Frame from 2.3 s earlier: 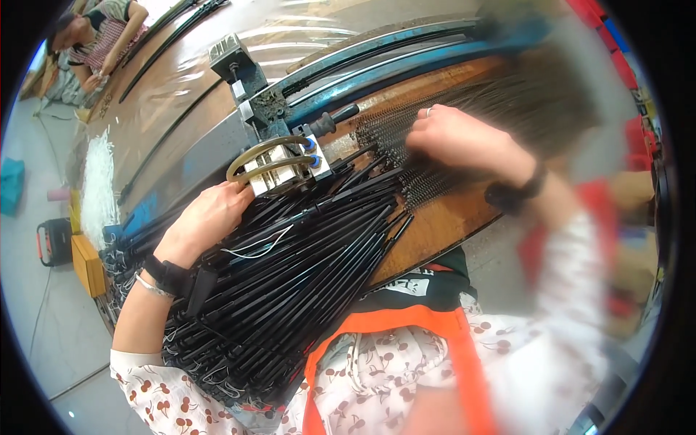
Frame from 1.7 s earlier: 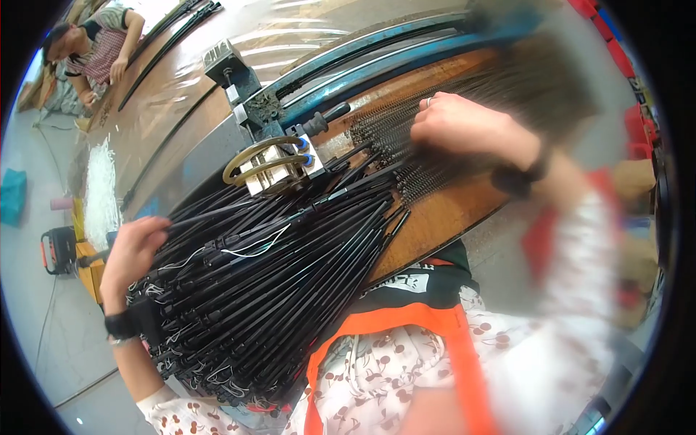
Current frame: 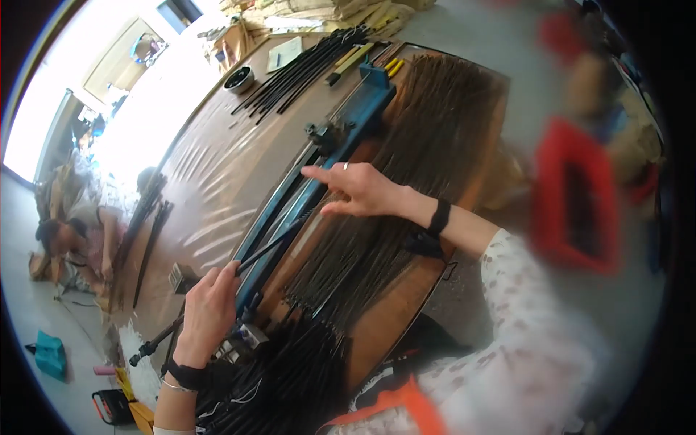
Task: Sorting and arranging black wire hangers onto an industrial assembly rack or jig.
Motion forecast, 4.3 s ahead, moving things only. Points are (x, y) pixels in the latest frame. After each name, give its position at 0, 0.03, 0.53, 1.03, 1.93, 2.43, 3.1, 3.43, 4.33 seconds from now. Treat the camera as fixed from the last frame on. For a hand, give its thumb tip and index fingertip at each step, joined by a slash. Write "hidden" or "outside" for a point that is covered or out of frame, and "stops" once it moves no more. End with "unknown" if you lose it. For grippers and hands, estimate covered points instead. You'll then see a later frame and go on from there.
black umbrella shaft: (217, 285) (219, 281) (224, 277) (191, 299) (144, 365) (170, 389) (203, 335) (205, 334) (211, 335)
long metal coil spring: (353, 185) (355, 179) (378, 155) (328, 190) (146, 219) (161, 267) hidden hidden hidden
left hand: (229, 284)/(232, 266) (235, 279)/(238, 261) (250, 266)/(257, 241) (214, 288)/(218, 267) (135, 373)/(126, 365) (160, 387)/(153, 381) (214, 313)/(214, 316) (214, 311)/(214, 313) (212, 315)/(209, 319)
right hand: (325, 206)/(305, 170) (327, 206)/(306, 168) (370, 149)/(367, 128) (321, 227)/(304, 203) (202, 305)/(201, 300) (218, 274)/(219, 271) (311, 160)/(310, 157) (318, 156)/(318, 152) (281, 293)/(271, 287)

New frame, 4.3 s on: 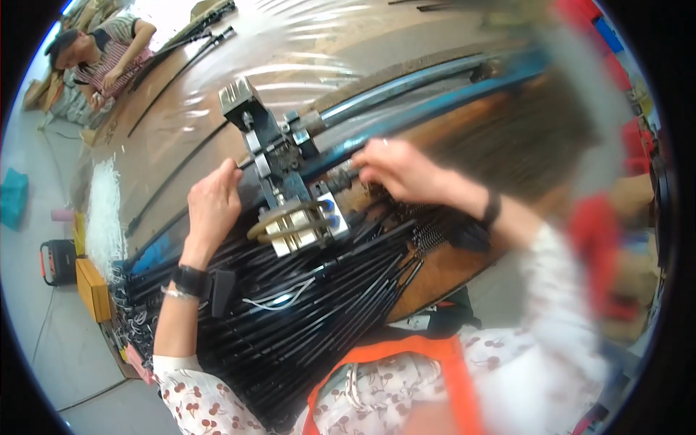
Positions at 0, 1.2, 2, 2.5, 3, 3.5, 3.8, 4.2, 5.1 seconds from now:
black umbrella shaft: (203, 198) (182, 195) stops
black umbrella shaft: hidden (172, 275) (308, 211) (340, 125) (380, 122) (331, 144) (326, 158) (326, 167) (304, 167)
long metal coil spring: hidden hidden (493, 162) (516, 121) (539, 130) (516, 151) (505, 120) (502, 109) (481, 114)
left hand: (239, 169)/(232, 174) (231, 267)/(234, 251) (344, 210)/(359, 181) (361, 137)/(373, 119) (413, 137)/(430, 120) (366, 156)/(389, 139) (364, 169)/(388, 150) (363, 178)/(388, 155) (333, 167)/(355, 141)
right hand: (363, 177)/(355, 165) (398, 183)/(406, 178) (440, 177)/(434, 150) (474, 114)/(493, 66) (500, 116)/(512, 91) (453, 166)/(453, 146) (537, 61)/(545, 52) (528, 37)/(531, 41) (544, 57)/(541, 49)

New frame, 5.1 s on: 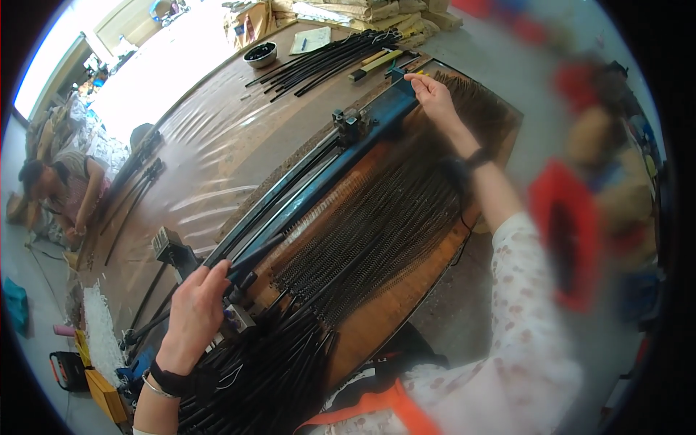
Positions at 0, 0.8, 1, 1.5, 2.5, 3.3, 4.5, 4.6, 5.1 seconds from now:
black umbrella shaft: (201, 291) (137, 315) (96, 316) (124, 374) (163, 319) (165, 322) (131, 281) stops
black umbrella shaft: hidden hidden hidden hidden hidden hidden (209, 344) (208, 343) (188, 354)
long metal coil spring: (370, 174) (262, 212) (200, 140) (111, 229) hidden hidden hidden hidden hidden
left hand: (223, 285)/(228, 265) (151, 308)/(146, 285) (98, 314)/(91, 297) (120, 373)/(110, 358) (192, 288)/(191, 292) (188, 289)/(185, 293) (225, 346)/(221, 342) (226, 343)/(223, 337) (228, 345)/(222, 344)
right hand: (408, 84)/(406, 77) (286, 223)/(265, 205) (265, 216)/(265, 215) (175, 286)/(173, 280) (326, 146)/(325, 142) (293, 261)/(278, 253) (319, 267)/(312, 264) (309, 270)/(304, 264) (303, 263)/(317, 260)

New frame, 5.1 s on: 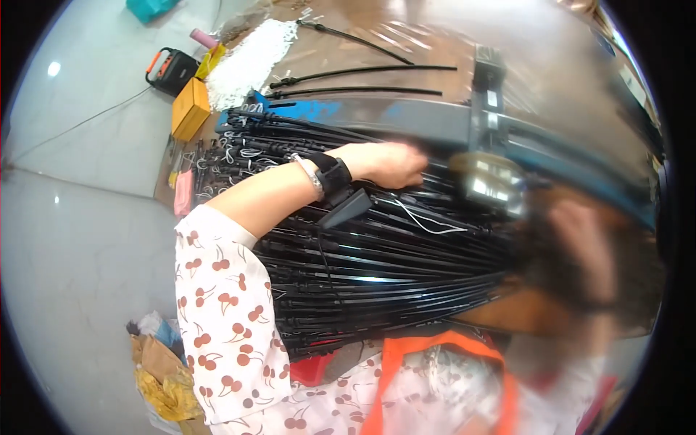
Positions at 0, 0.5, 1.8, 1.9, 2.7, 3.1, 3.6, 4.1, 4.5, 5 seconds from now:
black umbrella shaft: (364, 147) (349, 148) (550, 104) (545, 95) (415, 17) (288, 31) (274, 71) (365, 78) (354, 92) (371, 92)
long metal coil spring: hidden hidden (624, 206) (625, 193) (575, 108) (548, 5) outside hidden hidden hidden
left hand: (419, 182)/(409, 175) (348, 154)/(354, 146) (551, 134)/(566, 131) (547, 121)/(563, 117) (424, 30)/(443, 15) (308, 27)/(311, 12) (293, 64)/(293, 49) (461, 100)/(449, 97) (456, 107)/(446, 107) (456, 104)/(444, 105)
right hand: (554, 212)/(556, 221) (544, 214)/(545, 212) (604, 199)/(623, 178) (611, 196)/(628, 178) (595, 166)/(597, 150) (486, 78)/(480, 75) (451, 95)/(457, 92) (616, 168)/(616, 165) (612, 172)/(613, 168) (567, 198)/(570, 182)

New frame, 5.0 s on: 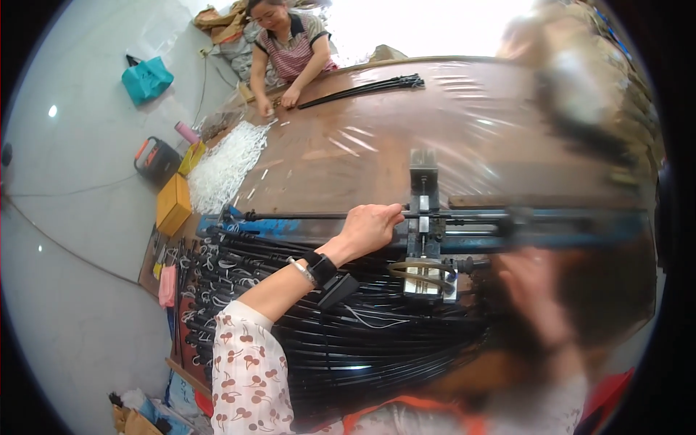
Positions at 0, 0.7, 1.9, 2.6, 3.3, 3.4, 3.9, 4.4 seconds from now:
black umbrella shaft: (332, 216) (329, 187) hidden hidden hidden hidden hidden hidden
black umbrella shaft: hidden hidden (368, 254) (494, 274) (487, 248) (493, 223) (502, 223) (486, 227)
long metal coil spring: hidden hidden hidden (599, 289) (588, 287) (585, 267) (601, 261) (589, 259)
left hand: (401, 217)/(392, 219) (366, 196)/(361, 194) (412, 258)/(427, 244) (512, 282)/(529, 271) (513, 262)/(519, 257) (515, 246)/(525, 240) (522, 242)/(531, 235) (504, 239)/(532, 231)
right hand: (507, 271)/(506, 258) (487, 283)/(489, 266) (504, 270)/(506, 263) (542, 294)/(562, 269) (549, 285)/(577, 247) (559, 272)/(584, 234) (598, 262)/(615, 245) (563, 261)/(584, 233)

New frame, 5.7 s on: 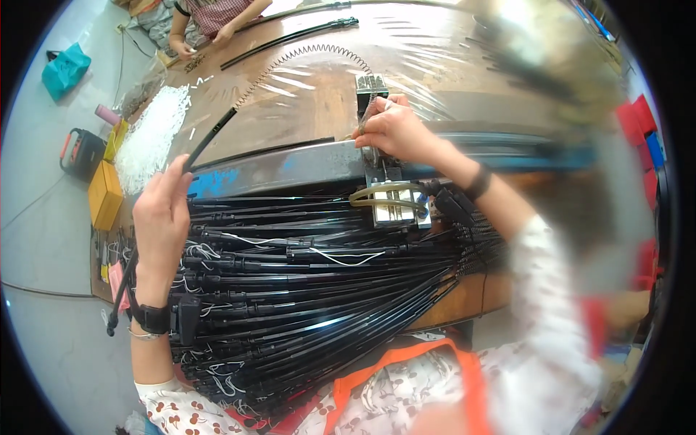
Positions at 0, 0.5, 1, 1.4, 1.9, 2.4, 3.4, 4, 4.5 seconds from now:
black umbrella shaft: (166, 190) (243, 158) (251, 161) (266, 159) (298, 146) hidden hidden hidden hidden
black umbrella shaft: hidden hidden hidden hidden hidden (348, 239) (491, 172) (490, 165) (473, 167)
long metal coil spring: hidden hidden hidden hidden hidden (516, 235) (587, 206) (585, 213) (572, 209)
left hand: (185, 176)/(186, 153) (296, 148)/(297, 140) (353, 147)/(343, 151) (347, 143)/(337, 145) (342, 141)/(334, 142) (297, 198)/(302, 192) (500, 182)/(515, 173) (499, 179)/(511, 171) (480, 183)/(490, 173)
right hand: (357, 144)/(360, 138) (521, 128)/(519, 127) (528, 142)/(528, 139) (485, 185)/(483, 173) (443, 190)/(441, 180) (461, 247)/(467, 237) (564, 192)/(574, 182) (585, 191)/(591, 193) (565, 197)/(572, 190)

